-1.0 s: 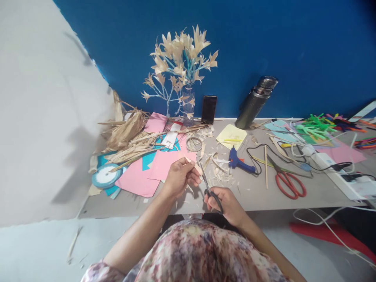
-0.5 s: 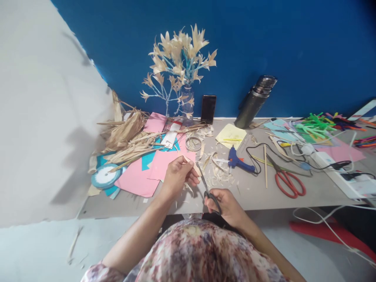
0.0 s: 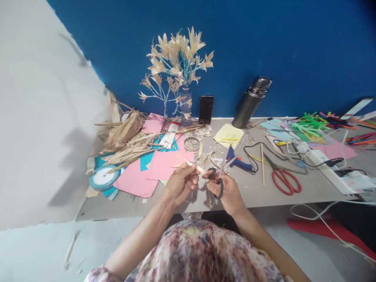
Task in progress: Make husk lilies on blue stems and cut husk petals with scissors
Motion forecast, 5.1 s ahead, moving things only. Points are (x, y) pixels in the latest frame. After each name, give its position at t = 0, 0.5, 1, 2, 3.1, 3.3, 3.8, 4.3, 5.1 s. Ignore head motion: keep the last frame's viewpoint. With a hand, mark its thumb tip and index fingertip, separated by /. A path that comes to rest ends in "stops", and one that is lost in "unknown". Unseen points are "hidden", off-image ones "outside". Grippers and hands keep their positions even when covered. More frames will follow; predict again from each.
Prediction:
black-handled scissors: (219, 176) (223, 172) (220, 173) (202, 186) (204, 189) (204, 190) (210, 185) (217, 177) (207, 187)
narrow husk petal: (198, 168) (202, 175) (205, 186) (198, 166) (197, 172) (197, 172) (197, 176) (203, 174) (200, 175)
left hand: (198, 166)/(195, 171) (200, 171)/(199, 171) (203, 184)/(203, 186) (197, 168)/(194, 171) (198, 171)/(195, 175) (198, 171)/(194, 176) (198, 171)/(195, 176) (202, 173)/(199, 172) (201, 173)/(197, 178)
right hand: (207, 184)/(207, 178) (209, 176)/(212, 174) (211, 186)/(211, 181) (201, 195)/(201, 202) (201, 199)/(205, 208) (201, 200)/(206, 210) (206, 192)/(205, 202) (201, 183)/(206, 181) (199, 195)/(205, 197)

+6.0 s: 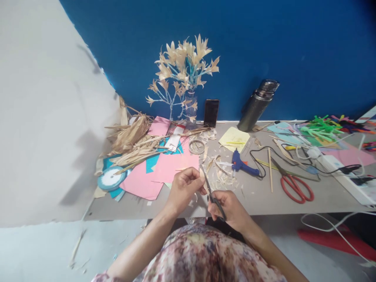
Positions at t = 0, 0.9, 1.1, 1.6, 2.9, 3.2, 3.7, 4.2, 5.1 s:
black-handled scissors: (211, 197) (212, 198) (213, 196) (219, 193) (213, 193) (214, 193) (212, 193) (213, 198) (210, 201)
narrow husk petal: (204, 180) (203, 185) (204, 186) (198, 166) (204, 172) (205, 172) (205, 173) (205, 177) (201, 176)
left hand: (207, 177)/(201, 183) (207, 182)/(201, 186) (208, 184)/(202, 187) (198, 165)/(193, 170) (207, 171)/(203, 176) (208, 172)/(204, 176) (208, 172)/(204, 177) (207, 175)/(203, 178) (203, 177)/(200, 179)
right hand: (205, 208)/(212, 212) (213, 207)/(214, 219) (216, 203)/(215, 217) (216, 201)/(211, 206) (208, 199)/(209, 206) (209, 200)/(209, 205) (206, 200)/(210, 209) (214, 205)/(211, 216) (202, 212)/(211, 217)

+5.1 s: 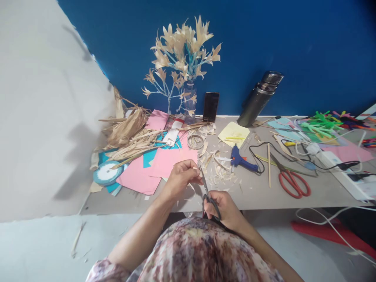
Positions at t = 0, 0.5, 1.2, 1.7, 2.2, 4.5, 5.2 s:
black-handled scissors: (208, 197) (228, 174) (215, 178) (208, 188) (207, 188) (246, 186) (239, 181)
narrow husk petal: (199, 172) (209, 174) (205, 173) (203, 167) (202, 166) hidden hidden
left hand: (201, 173)/(198, 174) (210, 174)/(205, 177) (205, 169)/(202, 175) (203, 166)/(202, 173) (203, 165)/(202, 173) (191, 162)/(192, 169) unknown
right hand: (199, 207)/(209, 212) (213, 178)/(216, 177) (210, 184)/(209, 189) (206, 194)/(207, 204) (204, 194)/(206, 205) (235, 184)/(235, 185) (230, 182)/(231, 179)

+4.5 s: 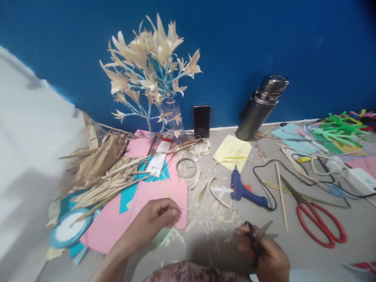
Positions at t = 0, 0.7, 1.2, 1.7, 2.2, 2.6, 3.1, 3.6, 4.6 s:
black-handled scissors: (256, 239) (245, 233) (230, 227) (247, 233) (245, 231) (244, 217) (246, 216) (225, 272) (214, 272)
wide husk strip: hidden hidden (193, 211) (205, 224) (222, 242) (215, 233) (207, 235) (190, 215) (193, 239)
right hand: (240, 237)/(240, 233) (232, 238)/(235, 226) (225, 236)/(239, 245) (237, 236)/(241, 231) (230, 232)/(236, 231) (228, 224)/(240, 222) (226, 220)/(236, 218) outside/(214, 272) outside

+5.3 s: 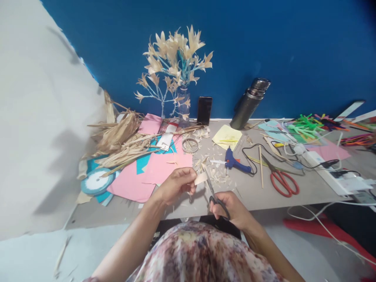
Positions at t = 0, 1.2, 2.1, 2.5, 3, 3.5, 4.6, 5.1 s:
black-handled scissors: (214, 197) (225, 178) (210, 199) (211, 200) (211, 199) (211, 199) (207, 197) (208, 200)
left hand: (197, 175)/(195, 181) (203, 184)/(200, 184) (197, 178)/(193, 180) (198, 178)/(193, 181) (197, 178)/(194, 180) (197, 180)/(192, 181) (191, 173)/(189, 174) (193, 173)/(190, 175)
right hand: (210, 209)/(216, 216) (211, 183)/(213, 181) (208, 214)/(210, 217) (208, 215)/(214, 218) (206, 213)/(214, 216) (205, 214)/(216, 218) (205, 207)/(205, 210) (204, 214)/(210, 220)

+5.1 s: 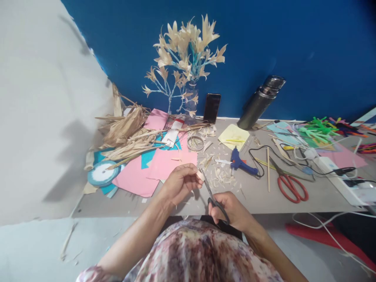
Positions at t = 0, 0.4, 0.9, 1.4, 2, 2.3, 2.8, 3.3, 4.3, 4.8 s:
black-handled scissors: (213, 200) (213, 200) (221, 183) (223, 173) (206, 191) (205, 191) (206, 192) (205, 192) (207, 194) (207, 198)
wide husk strip: (200, 175) (199, 176) (203, 172) (208, 182) (201, 165) (201, 166) (201, 166) (200, 167) (202, 168) (201, 171)
left hand: (199, 172)/(196, 174) (198, 172)/(195, 173) (201, 171)/(197, 174) (209, 185)/(205, 186) (202, 170)/(199, 173) (203, 170)/(199, 173) (203, 170)/(199, 175) (203, 171)/(199, 175) (204, 174)/(200, 176) (202, 176)/(198, 177)
right hand: (208, 214)/(214, 220) (207, 212)/(214, 220) (208, 189)/(209, 187) (209, 181)/(211, 178) (200, 200)/(205, 210) (200, 201)/(204, 210) (199, 202)/(205, 210) (196, 203)/(204, 210) (197, 205)/(206, 214) (198, 207)/(206, 217)

